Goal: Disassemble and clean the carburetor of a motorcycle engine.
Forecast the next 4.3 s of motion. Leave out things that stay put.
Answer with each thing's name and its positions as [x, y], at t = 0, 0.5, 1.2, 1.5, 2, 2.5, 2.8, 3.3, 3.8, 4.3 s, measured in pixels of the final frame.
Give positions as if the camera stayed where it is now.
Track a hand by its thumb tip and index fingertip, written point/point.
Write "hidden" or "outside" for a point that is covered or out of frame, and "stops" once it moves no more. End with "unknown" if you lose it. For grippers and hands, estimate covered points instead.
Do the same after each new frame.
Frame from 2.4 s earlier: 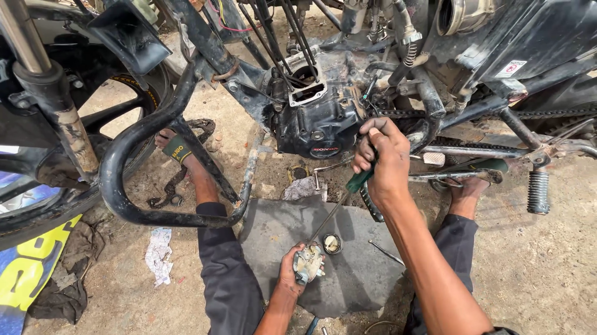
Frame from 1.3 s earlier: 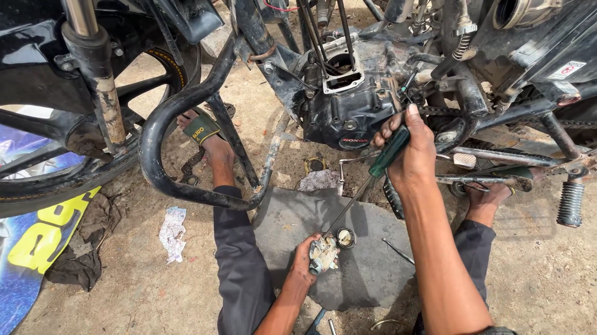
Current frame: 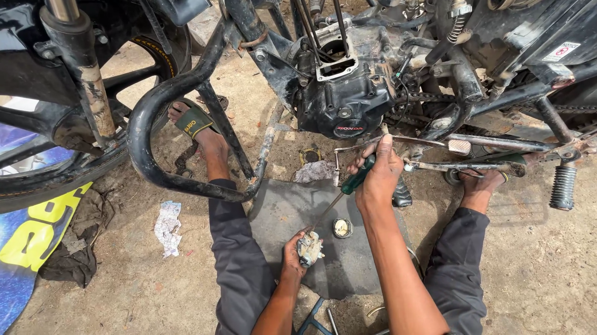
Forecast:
green-handled screwdriver: [341, 194] [341, 190] [345, 185] [350, 181] [357, 182] [354, 184] [354, 185] [360, 182] stops
left hand: [302, 233]/[311, 227] [303, 235]/[312, 227] [303, 233]/[312, 226] [304, 234]/[313, 226] [312, 233]/[323, 226] [315, 235]/[325, 228] [317, 235]/[326, 230] [311, 232]/[322, 226] stops
right hand: [389, 136]/[367, 154] [373, 150]/[366, 147] [360, 151]/[369, 130] [359, 147]/[368, 131] [365, 147]/[373, 127] [364, 151]/[380, 126] [375, 155]/[380, 130] [345, 192]/[352, 187] [349, 192]/[350, 182] [341, 197]/[342, 189]

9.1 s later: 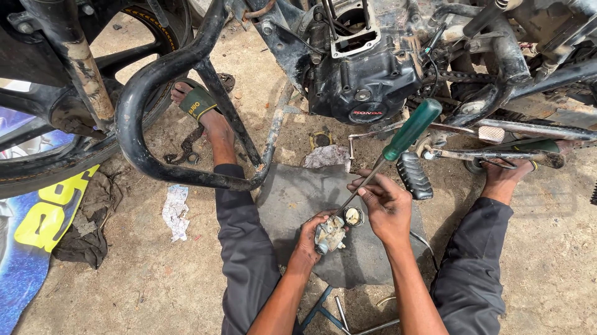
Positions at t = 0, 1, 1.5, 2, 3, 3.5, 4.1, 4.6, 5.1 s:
green-handled screwdriver: [381, 162] [485, 209] [453, 214] [443, 208] [427, 196] [430, 193] stops
small screw: hidden [376, 238] [375, 224] [376, 223] [388, 244] hidden hidden hidden hidden
left hand: [326, 216]/[338, 211] [324, 215]/[336, 209] [324, 215]/[336, 210] [323, 214]/[334, 209] [322, 214]/[333, 209] [326, 217]/[336, 212] [329, 208]/[344, 214] stops
right hand: [357, 191]/[359, 173] [444, 220]/[452, 208] [430, 216]/[436, 215] [428, 209]/[436, 213] [392, 242]/[394, 242] [376, 232]/[379, 225] [347, 237]/[347, 217] [343, 239]/[341, 221] [352, 231]/[350, 219]

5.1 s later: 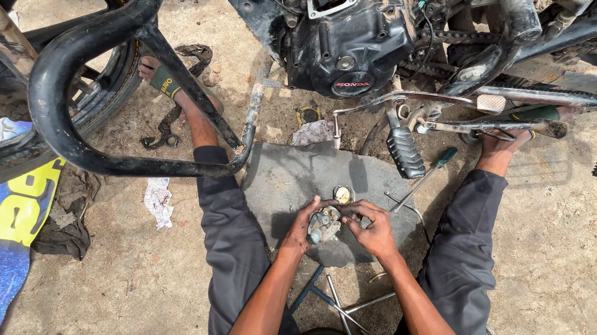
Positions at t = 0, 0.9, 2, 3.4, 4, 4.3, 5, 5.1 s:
carburetor body: [324, 224] [337, 235] [310, 217] [316, 223] [319, 224] [321, 221] [322, 225] [322, 226]
small flat metal plate: hidden hidden [351, 203] [360, 204] [362, 214] [351, 213] hidden hidden
left hand: [317, 198]/[336, 204] [340, 217]/[352, 212] [302, 195]/[319, 194] [310, 194]/[331, 199] [319, 201]/[334, 201] [318, 199]/[334, 195] [319, 196]/[338, 200] [320, 196]/[338, 200]
right hand: [344, 221]/[341, 208] [349, 217]/[337, 215] [357, 209]/[355, 191] [394, 191]/[360, 178] [375, 218]/[363, 209] [378, 212]/[372, 202] [326, 228]/[328, 214] [327, 228]/[328, 215]

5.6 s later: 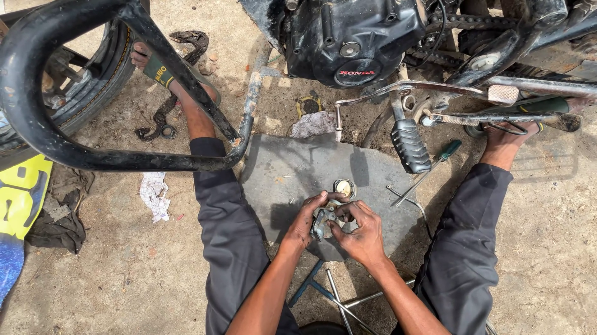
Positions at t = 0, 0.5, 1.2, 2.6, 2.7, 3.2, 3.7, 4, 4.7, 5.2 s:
curved metal choke lever: [322, 219] [359, 219] [372, 218] [368, 222] [367, 220] [364, 221] [344, 229] [343, 227] stops
left hand: [323, 193]/[342, 198] [320, 189]/[338, 196] [320, 190]/[337, 196] [318, 187]/[339, 194] [315, 185]/[340, 195] [312, 184]/[343, 195] [315, 185]/[336, 202] [321, 187]/[336, 207] stops
right hand: [332, 225]/[339, 215] [353, 216]/[353, 199] [365, 223]/[365, 208] [359, 225]/[356, 213] [359, 225]/[356, 213] [355, 225]/[354, 213] [343, 226]/[340, 211] stops

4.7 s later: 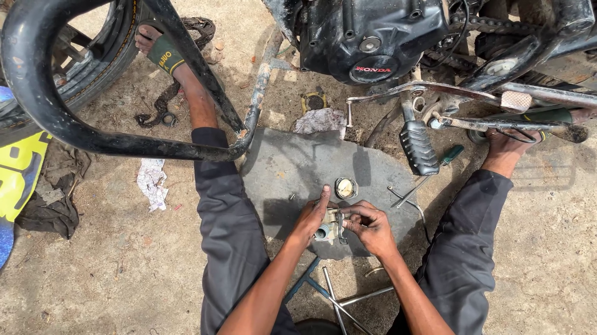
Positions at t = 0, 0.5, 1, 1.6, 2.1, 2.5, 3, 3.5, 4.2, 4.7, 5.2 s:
carburetor body: [328, 226] [328, 227] [328, 228] [331, 215] [331, 216] [328, 214] [333, 216] [334, 217] [335, 227] [339, 223] [339, 221]
curved metal choke lever: [340, 227] [340, 226] [341, 228] [331, 220] [328, 219] [345, 215] [332, 216] [335, 216] [353, 204] [359, 200] [371, 202]
left hand: [326, 186]/[337, 209] [327, 188]/[335, 208] [327, 186]/[334, 206] [312, 180]/[342, 202] [311, 180]/[341, 202] [309, 179]/[339, 195] [318, 183]/[341, 194] [318, 182]/[339, 197] [329, 188]/[350, 199] [335, 188]/[355, 201] [333, 185]/[352, 204]
right hand: [342, 225]/[341, 211] [340, 225]/[338, 212] [341, 225]/[337, 211] [332, 241]/[342, 237] [333, 235]/[338, 232] [347, 233]/[352, 233] [334, 237]/[340, 237] [341, 236]/[346, 237] [354, 228]/[357, 222] [357, 219]/[364, 218] [367, 219]/[375, 219]

